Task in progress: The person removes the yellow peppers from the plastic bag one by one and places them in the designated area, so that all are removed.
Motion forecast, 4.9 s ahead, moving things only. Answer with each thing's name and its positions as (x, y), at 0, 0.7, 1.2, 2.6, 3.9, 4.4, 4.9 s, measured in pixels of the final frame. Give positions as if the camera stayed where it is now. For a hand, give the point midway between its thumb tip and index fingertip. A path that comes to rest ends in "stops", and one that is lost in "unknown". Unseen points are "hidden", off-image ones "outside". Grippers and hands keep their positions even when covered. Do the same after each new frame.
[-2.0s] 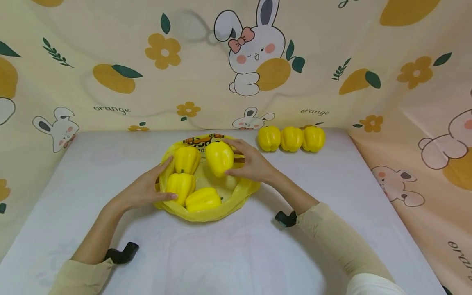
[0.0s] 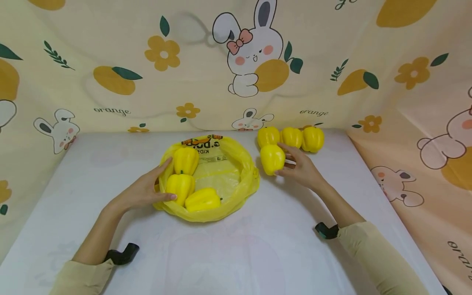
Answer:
right hand: (281, 157) (283, 158) (285, 157) (255, 160) (219, 191) (208, 198) (199, 201)

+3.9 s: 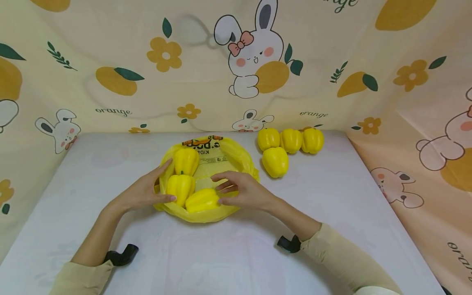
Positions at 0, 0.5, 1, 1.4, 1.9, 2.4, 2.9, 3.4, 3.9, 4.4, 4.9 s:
yellow bell pepper: (202, 202) (202, 202) (199, 205) (202, 200) (215, 189) (234, 171) (261, 156) (287, 151) (303, 156) (302, 163) (301, 165)
right hand: (219, 191) (209, 198) (199, 201) (204, 198) (217, 184) (235, 167) (263, 153) (289, 148) (307, 152) (304, 160) (304, 162)

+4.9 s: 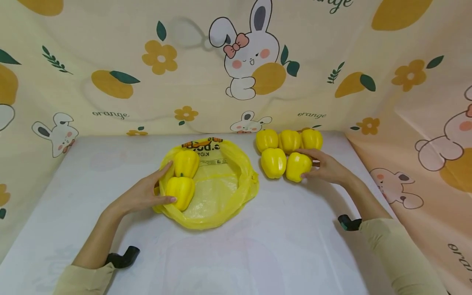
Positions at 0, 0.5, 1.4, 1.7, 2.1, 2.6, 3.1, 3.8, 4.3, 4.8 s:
right hand: (303, 163) (303, 160) (304, 154) (302, 148) (287, 146) (259, 147) (232, 152) (210, 156) (200, 159) (194, 159)

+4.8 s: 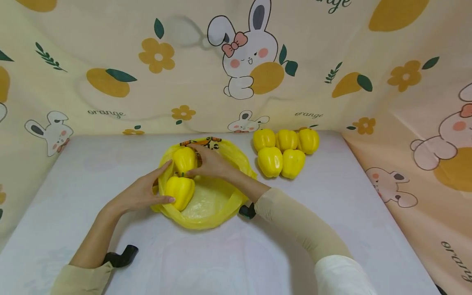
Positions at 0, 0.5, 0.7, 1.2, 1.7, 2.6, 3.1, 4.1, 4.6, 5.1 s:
yellow bell pepper: (184, 161) (187, 161) (189, 160) (198, 155) (206, 151) (241, 146) (258, 141) (298, 143) (314, 148) (321, 154)
right hand: (192, 159) (194, 158) (196, 157) (206, 152) (215, 148) (250, 144) (268, 140) (308, 141) (322, 147) (329, 153)

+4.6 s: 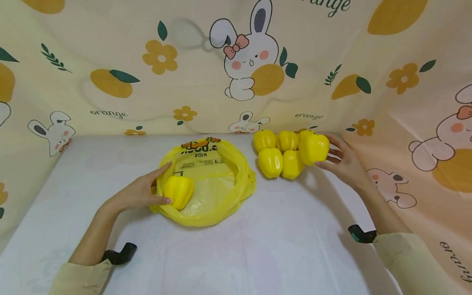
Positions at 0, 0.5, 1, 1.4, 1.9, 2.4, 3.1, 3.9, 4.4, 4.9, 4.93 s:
yellow bell pepper: (314, 149) (321, 155) (318, 163) (316, 165) stops
right hand: (321, 148) (329, 154) (327, 162) (324, 164) (322, 165) (324, 161) (311, 154) (271, 161) (246, 168) (221, 176) (219, 176)

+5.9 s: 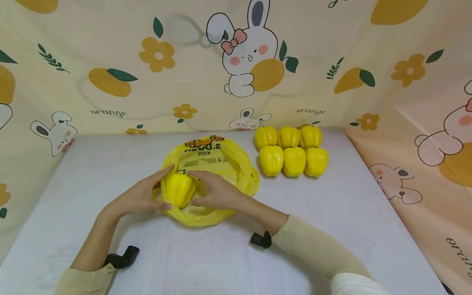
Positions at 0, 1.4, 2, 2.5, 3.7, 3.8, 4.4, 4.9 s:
yellow bell pepper: (180, 189) (189, 180) (207, 172) (228, 167) (276, 182) (279, 184) (285, 189) (285, 189)
right hand: (193, 187) (192, 178) (211, 170) (233, 165) (284, 181) (286, 182) (293, 188) (294, 187)

